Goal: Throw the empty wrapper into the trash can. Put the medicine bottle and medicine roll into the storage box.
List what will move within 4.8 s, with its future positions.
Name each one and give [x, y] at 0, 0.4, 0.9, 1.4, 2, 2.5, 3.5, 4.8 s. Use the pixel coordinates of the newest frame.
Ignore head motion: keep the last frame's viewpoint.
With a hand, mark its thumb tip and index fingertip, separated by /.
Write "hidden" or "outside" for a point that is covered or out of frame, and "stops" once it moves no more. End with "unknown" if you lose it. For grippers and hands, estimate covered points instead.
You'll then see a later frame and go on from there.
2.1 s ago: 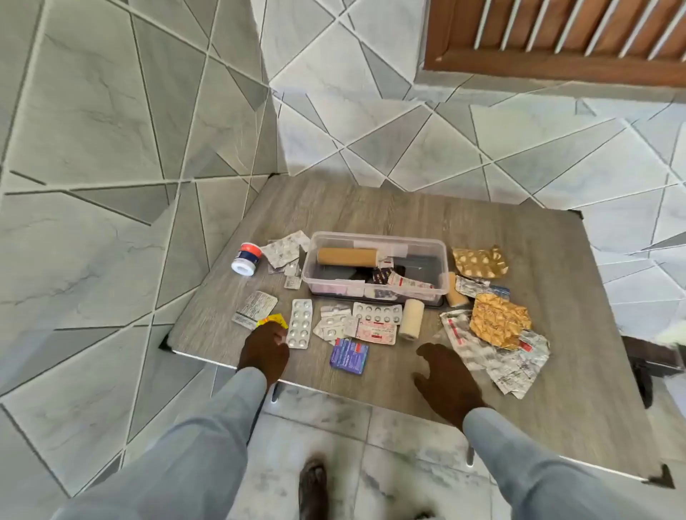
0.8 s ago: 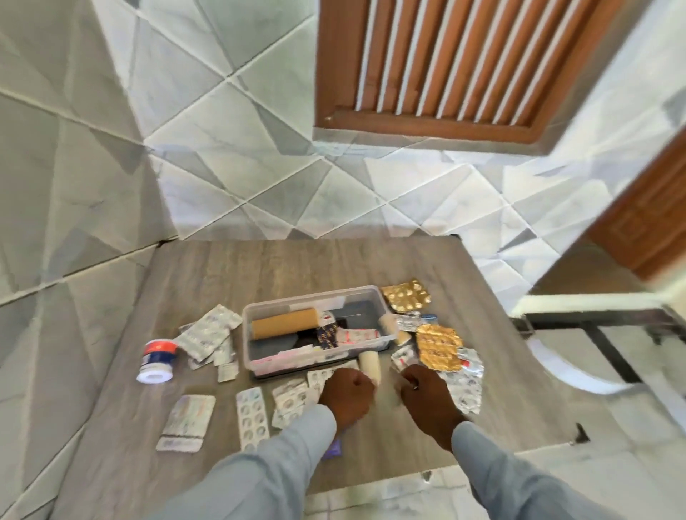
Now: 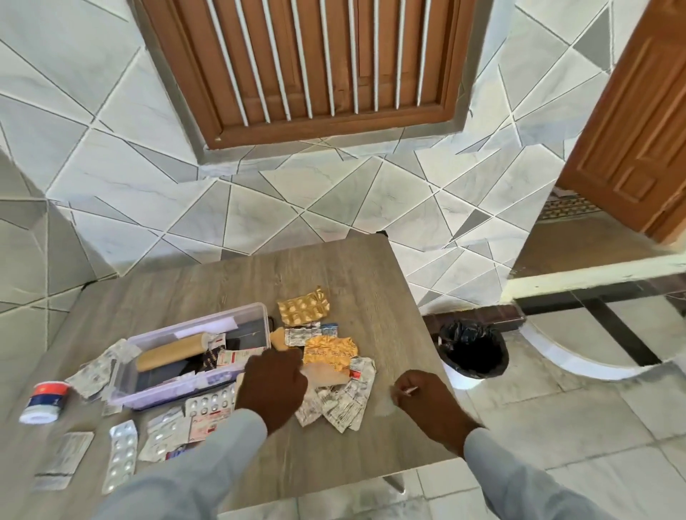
yellow wrapper: hidden [399, 323] [509, 284] [545, 289] [505, 295] [485, 321] hidden hidden
clear plastic zip bag: [324, 375] [396, 336] [497, 275] [536, 284] [492, 291] [476, 319] [476, 311] hidden
left hand: [303, 369]/[302, 365] [381, 306]/[390, 303] [491, 302]/[474, 274] [520, 302]/[516, 297] [469, 303]/[476, 296] [468, 329]/[470, 325] [456, 298]/[458, 296] [235, 447]/[243, 420]
right hand: [390, 394]/[394, 399] [410, 325]/[415, 324] [513, 291]/[512, 270] [545, 295]/[538, 288] [510, 303]/[507, 300] [486, 326]/[488, 327] [473, 295]/[471, 296] [354, 309]/[340, 292]

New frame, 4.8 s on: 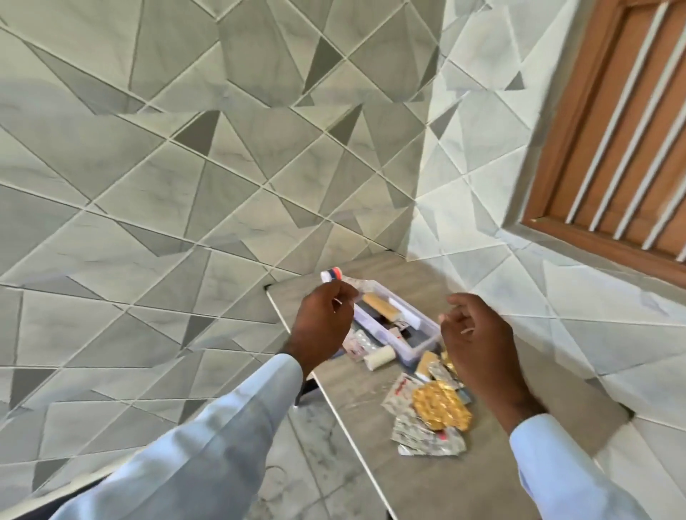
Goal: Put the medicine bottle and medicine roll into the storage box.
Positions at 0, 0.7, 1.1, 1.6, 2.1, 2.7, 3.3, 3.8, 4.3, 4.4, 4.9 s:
white medicine bottle with red and blue label: [331, 276] [331, 276] [331, 276] [337, 275] [349, 268] [365, 300] stops
cream bandage roll: [379, 357] [379, 357] [379, 357] [379, 357] [379, 357] [379, 357] [374, 339] [371, 305] stops
left hand: [347, 300]/[357, 296] [304, 275]/[309, 271] [319, 279]/[321, 272] [327, 271]/[344, 263] [342, 268]/[356, 258] [357, 296]/[373, 289] [355, 294]/[370, 292] [351, 273]/[355, 274] [348, 273]/[353, 274] [349, 273]/[355, 275] [357, 280]/[366, 281]
right hand: [443, 320]/[444, 303] [353, 292]/[357, 288] [349, 295]/[354, 289] [347, 285]/[353, 283] [374, 299]/[373, 294] [383, 341]/[401, 360] [366, 325]/[374, 341] [363, 290]/[379, 304] [364, 295]/[375, 306] [365, 295]/[374, 299] [363, 303]/[369, 303]

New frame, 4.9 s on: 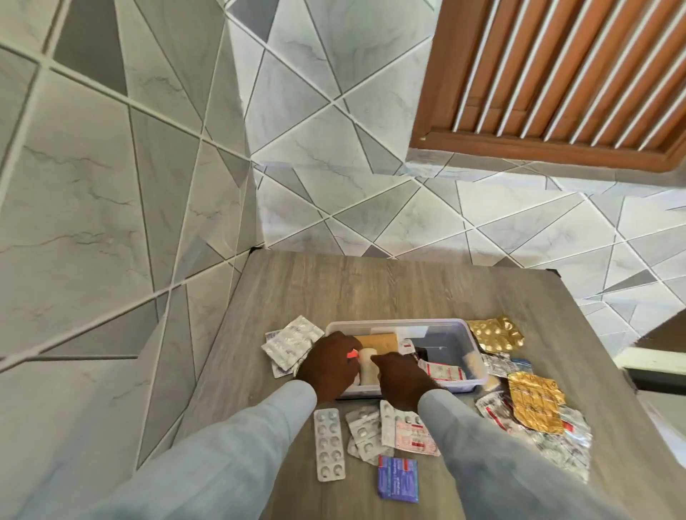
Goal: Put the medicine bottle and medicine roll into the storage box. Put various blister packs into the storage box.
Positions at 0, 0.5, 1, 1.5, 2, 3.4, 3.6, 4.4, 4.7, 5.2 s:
short tan bandage roll: [483, 372] [483, 372] [483, 372] [478, 360] [481, 353] [408, 350] [393, 362] [387, 365] stops
bunch of white blister packs: [292, 343] [292, 343] [292, 343] [292, 343] [292, 343] [292, 343] [292, 343] [292, 343] [289, 334] [298, 331]
left hand: [355, 356]/[361, 344] [487, 392]/[489, 383] [510, 371]/[504, 352] [465, 346]/[475, 329] [463, 352]/[471, 335] [390, 326]/[392, 316] [335, 318]/[342, 310] [272, 340]/[253, 335] [284, 347]/[259, 336] [288, 346]/[269, 330]
right hand: [383, 375]/[373, 362] [546, 431]/[539, 417] [526, 407]/[523, 394] [486, 368]/[490, 357] [483, 364]/[496, 352] [413, 356]/[425, 358] [401, 366]/[407, 365] [339, 326]/[337, 325] [304, 342]/[298, 331] [313, 347]/[313, 345]

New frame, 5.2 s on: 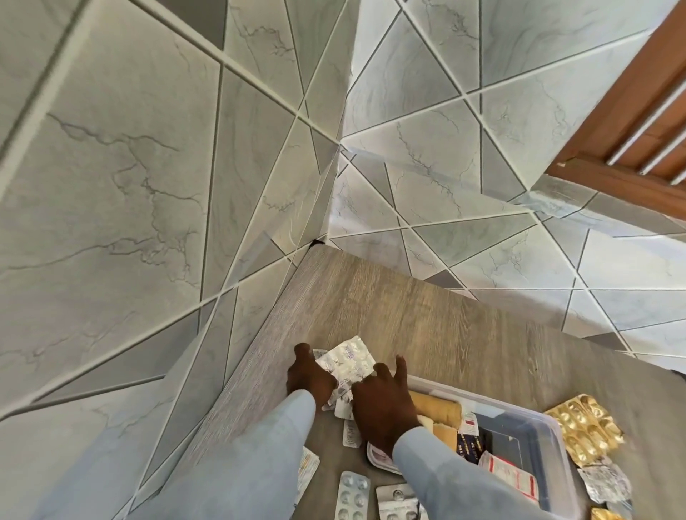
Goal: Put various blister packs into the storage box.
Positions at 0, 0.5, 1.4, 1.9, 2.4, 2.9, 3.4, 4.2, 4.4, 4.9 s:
bunch of white blister packs: [345, 362] [370, 330] [500, 458] [493, 456] [535, 476] [506, 463] stops
small silver blister pack: [345, 405] [428, 348] [530, 462] [517, 464] [525, 466] [532, 467] stops
left hand: [331, 381]/[313, 351] [360, 352]/[362, 329] [499, 448]/[511, 417] [491, 443]/[494, 428] [530, 462]/[541, 451] outside outside outside outside outside
right hand: [361, 397]/[360, 391] [439, 357]/[434, 345] [554, 474]/[541, 458] [547, 486]/[532, 465] [588, 492]/[579, 480] outside outside outside outside outside

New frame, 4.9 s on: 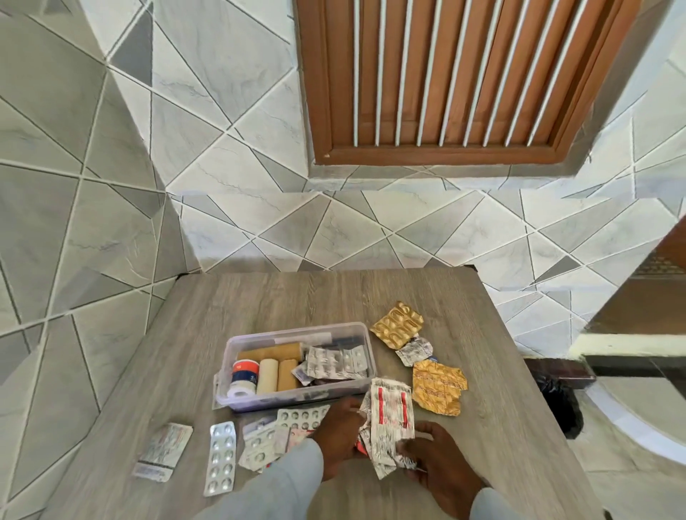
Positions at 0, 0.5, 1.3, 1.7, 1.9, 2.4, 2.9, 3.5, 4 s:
bunch of silver blister packs with red stripes: [388, 421] [321, 363] [334, 340] [330, 352] [326, 356] [316, 359] [315, 350] stops
orange-gold foil blister pack: [438, 387] [438, 387] [438, 387] [438, 387] [438, 387] [438, 387] [420, 381] [432, 401] [439, 387]
left hand: [366, 416]/[378, 410] [326, 376]/[324, 357] [318, 337]/[333, 316] [312, 342]/[331, 330] [319, 339]/[334, 331] [289, 372]/[303, 357] [360, 333]/[365, 328] [408, 336]/[403, 310] [410, 334]/[401, 315]
right hand: [397, 453]/[406, 437] [333, 386]/[323, 384] [351, 329]/[363, 316] [354, 347]/[355, 338] [345, 358]/[345, 343] [350, 370]/[340, 366] [410, 365]/[414, 349] [442, 394]/[446, 368] [450, 366]/[454, 367]

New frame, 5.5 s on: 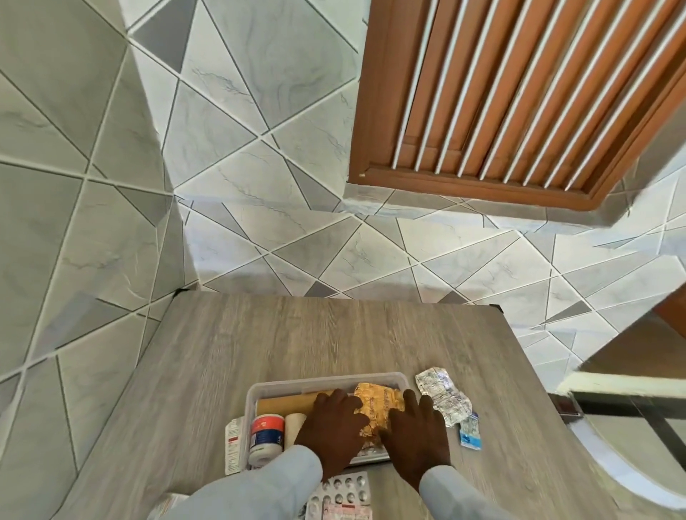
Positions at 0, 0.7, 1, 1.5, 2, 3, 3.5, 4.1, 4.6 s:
orange-gold foil blister pack: [377, 406] [391, 402] stops
silver foil blister packs: [444, 396] [455, 400] [451, 396] [435, 356] [351, 405] [351, 411] stops
small light blue blister pack: [469, 430] [465, 427] [481, 417] [469, 365] [381, 407] [387, 422] stops
white printed blister pack: [167, 505] [167, 505] [167, 505] [167, 505] [167, 505] [167, 505] [185, 507] outside [247, 460]
purple and pink blister packs: outside outside outside outside outside outside outside outside [326, 425]
left hand: [362, 431]/[362, 419] [456, 406]/[447, 360] [458, 425]/[451, 377] [429, 376]/[438, 349] [369, 442]/[369, 410] outside outside/[186, 485] [207, 519]/[207, 495] [222, 452]/[234, 440]
right hand: [379, 425]/[391, 417] [468, 436]/[476, 408] [491, 429]/[490, 398] [478, 367]/[485, 361] [392, 423]/[388, 404] outside/[350, 506] outside/[292, 494] outside/[310, 499] [316, 416]/[320, 427]

